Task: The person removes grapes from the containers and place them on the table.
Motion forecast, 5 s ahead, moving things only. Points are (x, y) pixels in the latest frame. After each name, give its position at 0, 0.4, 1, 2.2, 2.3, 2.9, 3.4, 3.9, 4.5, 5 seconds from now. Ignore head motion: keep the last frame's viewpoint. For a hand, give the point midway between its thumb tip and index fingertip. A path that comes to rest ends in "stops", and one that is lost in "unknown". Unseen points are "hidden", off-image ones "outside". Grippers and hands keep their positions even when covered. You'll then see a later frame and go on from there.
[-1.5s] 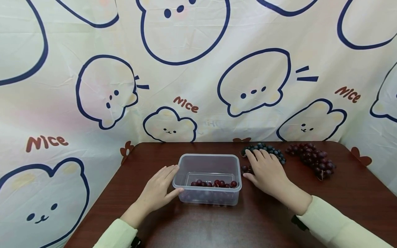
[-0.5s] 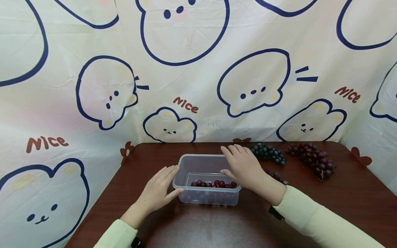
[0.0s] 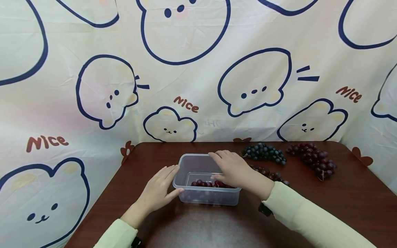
right hand: (206, 166) (203, 173) (205, 185) (201, 188) (200, 189) (200, 187) (198, 191) (200, 188) (198, 186) (196, 185)

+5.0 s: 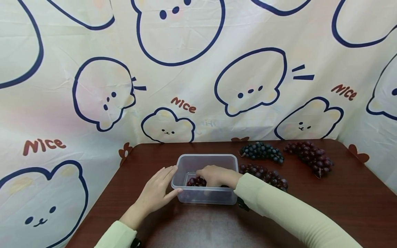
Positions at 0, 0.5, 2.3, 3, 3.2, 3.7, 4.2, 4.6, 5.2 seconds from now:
bunch of red grapes: (209, 185) (210, 182) (211, 166) (212, 161) (213, 159) (218, 154) (226, 150) (235, 148) (253, 144)
right hand: (195, 185) (196, 183) (195, 163) (195, 159) (195, 157) (200, 151) (209, 145) (217, 142) (237, 136)

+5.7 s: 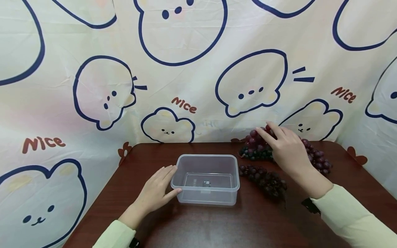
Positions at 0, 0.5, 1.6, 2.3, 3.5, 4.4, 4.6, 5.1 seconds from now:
bunch of red grapes: (273, 141) (300, 143) (325, 162) (323, 174) (317, 182) (314, 183) stops
right hand: (263, 133) (289, 136) (312, 156) (311, 168) (310, 178) (307, 183) stops

